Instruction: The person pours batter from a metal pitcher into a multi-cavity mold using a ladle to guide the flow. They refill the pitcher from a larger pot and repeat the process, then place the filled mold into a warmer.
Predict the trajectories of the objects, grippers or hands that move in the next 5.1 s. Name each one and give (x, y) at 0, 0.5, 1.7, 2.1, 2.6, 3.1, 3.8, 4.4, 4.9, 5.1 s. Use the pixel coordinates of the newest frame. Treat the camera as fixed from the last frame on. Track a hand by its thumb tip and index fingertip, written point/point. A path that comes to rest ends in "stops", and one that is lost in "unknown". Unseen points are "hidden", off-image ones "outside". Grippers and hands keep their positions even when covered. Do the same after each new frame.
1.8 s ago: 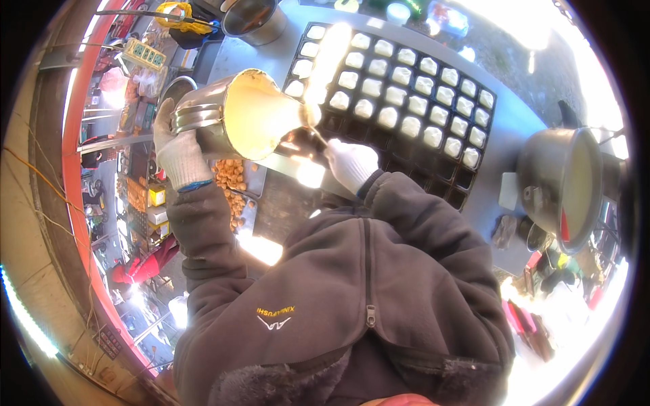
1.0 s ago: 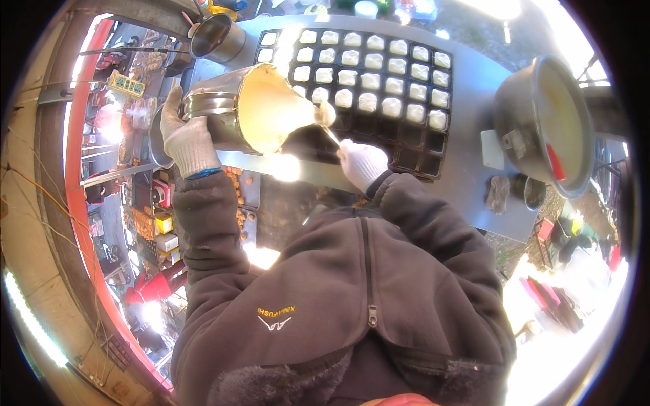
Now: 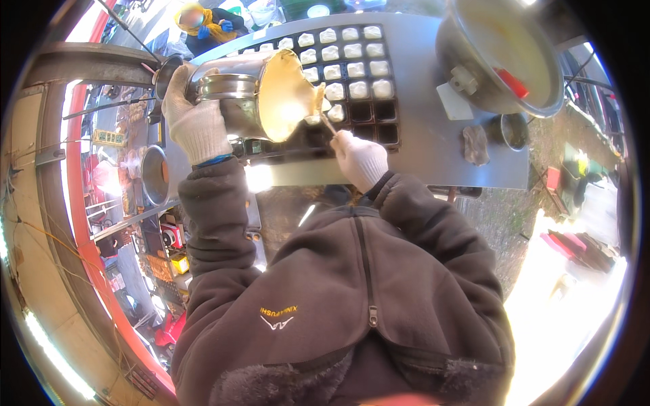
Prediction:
metal batter pitcher with long spout: (259, 96) (313, 77) (346, 117) (285, 124) (247, 132) (213, 138) (184, 146) (164, 151) (156, 156) (153, 158)
small batter-coated ladle: (325, 116) (363, 117) (370, 141) (340, 145) (310, 144) (283, 149) (241, 153) (240, 154) (213, 158) (216, 156)
left hand: (215, 78)/(189, 68) (272, 45)/(258, 37) (330, 60)/(314, 62) (240, 102)/(252, 77) (218, 96)/(210, 99) (172, 126)/(174, 106) (153, 127)/(148, 128) (132, 136)/(132, 139) (133, 142)/(130, 147) (129, 147)/(127, 149)
right hand: (339, 146)/(345, 147) (366, 144)/(373, 146) (374, 172)/(375, 174) (346, 175)/(349, 176) (318, 175)/(320, 174) (290, 174)/(294, 175) (253, 176)/(256, 174) (250, 174)/(252, 173) (221, 176)/(227, 176) (226, 175)/(232, 175)

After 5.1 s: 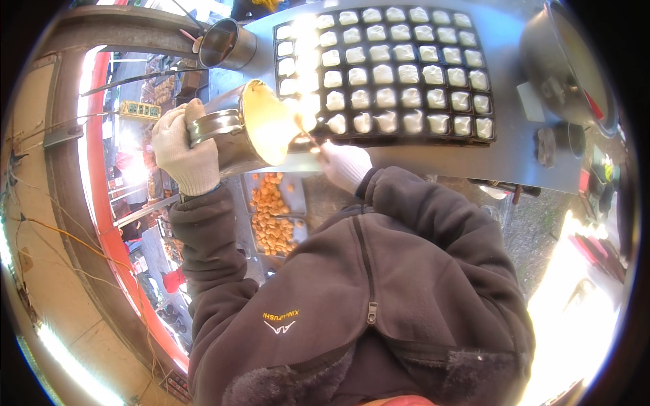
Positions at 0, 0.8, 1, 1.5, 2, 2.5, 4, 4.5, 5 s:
metal batter pitcher with long spout: (239, 126) (218, 142) (212, 146) (204, 189) (218, 188) (231, 173) (234, 140) stops
small batter-coated ladle: (307, 133) (289, 140) (293, 138) (290, 126) (306, 138) (278, 129) (244, 127) stops
left hand: (200, 106)/(193, 110) (172, 132)/(172, 137) (169, 140)/(169, 143) (156, 222)/(165, 213) (188, 220)/(190, 216) (204, 197)/(204, 193) (273, 123)/(275, 135) (268, 132)/(280, 140) (268, 106)/(280, 105)
right hand: (321, 157)/(325, 158) (286, 162)/(290, 159) (290, 159)/(295, 156) (272, 161)/(278, 158) (281, 187)/(286, 186) (254, 186)/(253, 179) (496, 121)/(494, 114) (512, 100)/(499, 112) (511, 92)/(496, 97)

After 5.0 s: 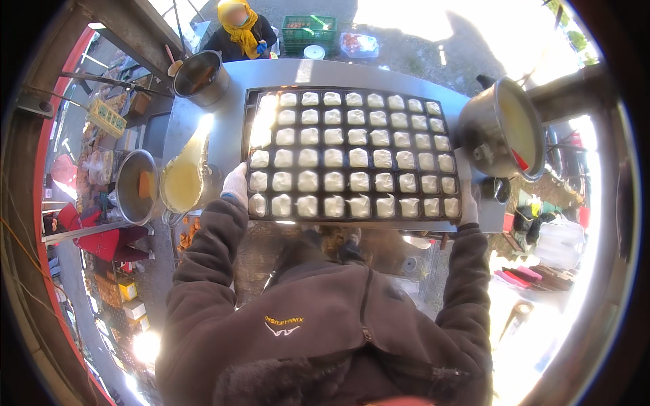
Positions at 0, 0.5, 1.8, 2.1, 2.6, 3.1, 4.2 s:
black multi-cavity mold tray with batter: (351, 153) (357, 157) (530, 158) (547, 153) (564, 176) hidden hidden
left hand: (246, 160)/(258, 161) (263, 151)/(276, 151) (500, 118)/(499, 123) (546, 154)/(543, 143) (567, 185)/(561, 191) (484, 349)/(477, 347) (228, 207)/(237, 221)
right hand: (471, 177)/(454, 180) (466, 177)/(450, 181) (579, 256)/(579, 237) (547, 244)/(538, 235) (520, 258)/(509, 252) (478, 383)/(470, 375) (203, 93)/(209, 86)

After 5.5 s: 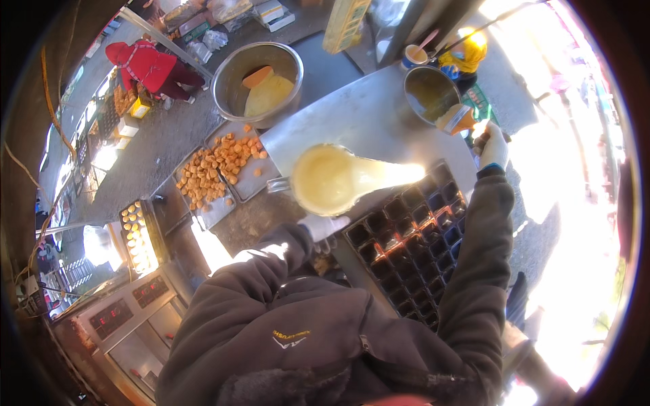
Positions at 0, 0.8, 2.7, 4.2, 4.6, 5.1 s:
wide wooden-handled oil brush: (461, 121) (470, 133) (474, 291) (457, 304) (468, 300) (450, 109)
left hand: (348, 218)/(339, 228) (352, 216)/(343, 228) (362, 220)/(354, 232) (356, 217)/(351, 230) stops
right hand: (489, 123)/(486, 129) (495, 140)/(487, 141) (484, 289)/(487, 286) (468, 316)/(467, 314) (484, 317)/(481, 313) (479, 114)/(475, 115)

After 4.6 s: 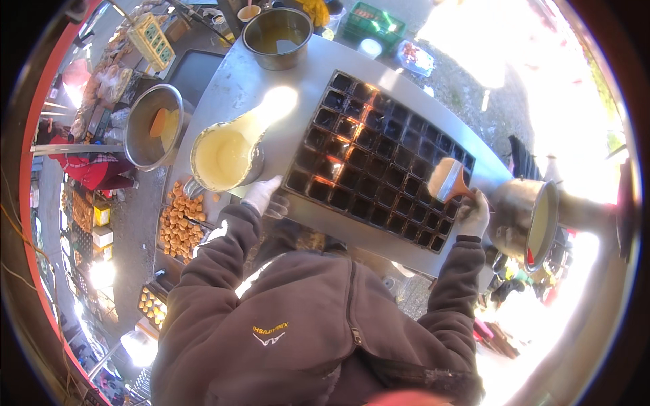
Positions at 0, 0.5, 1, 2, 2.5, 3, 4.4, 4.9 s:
wide wooden-handled oil brush: (452, 183) (287, 25) (301, 24) (333, 182) (427, 228) (457, 241) (340, 157) (453, 202)
left hand: (279, 175)/(283, 184) (274, 175)/(281, 189) (264, 173)/(274, 188) (281, 175)/(283, 179) (292, 182)/(294, 193) (297, 185)/(294, 194) (285, 191)/(288, 186) (296, 187)/(293, 187)
right hand: (481, 191)/(475, 188) (312, 6)/(313, 10) (320, 5)/(320, 11) (363, 185)/(360, 180) (447, 235)/(445, 232) (472, 243)/(472, 240) (358, 151)/(356, 149) (472, 206)/(470, 205)

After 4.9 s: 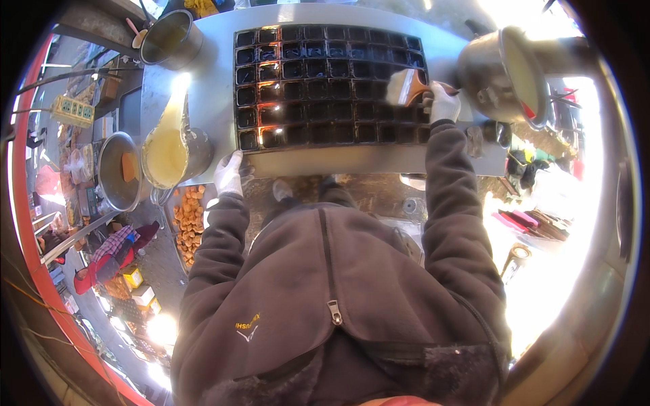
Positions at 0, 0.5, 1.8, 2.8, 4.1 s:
wide wooden-handled oil brush: (410, 88) (427, 86) (301, 81) (410, 73) (273, 50)
right hand: (433, 82)/(431, 83) (445, 78)/(442, 79) (298, 71)/(300, 70) (432, 68)/(430, 70) (260, 30)/(269, 30)

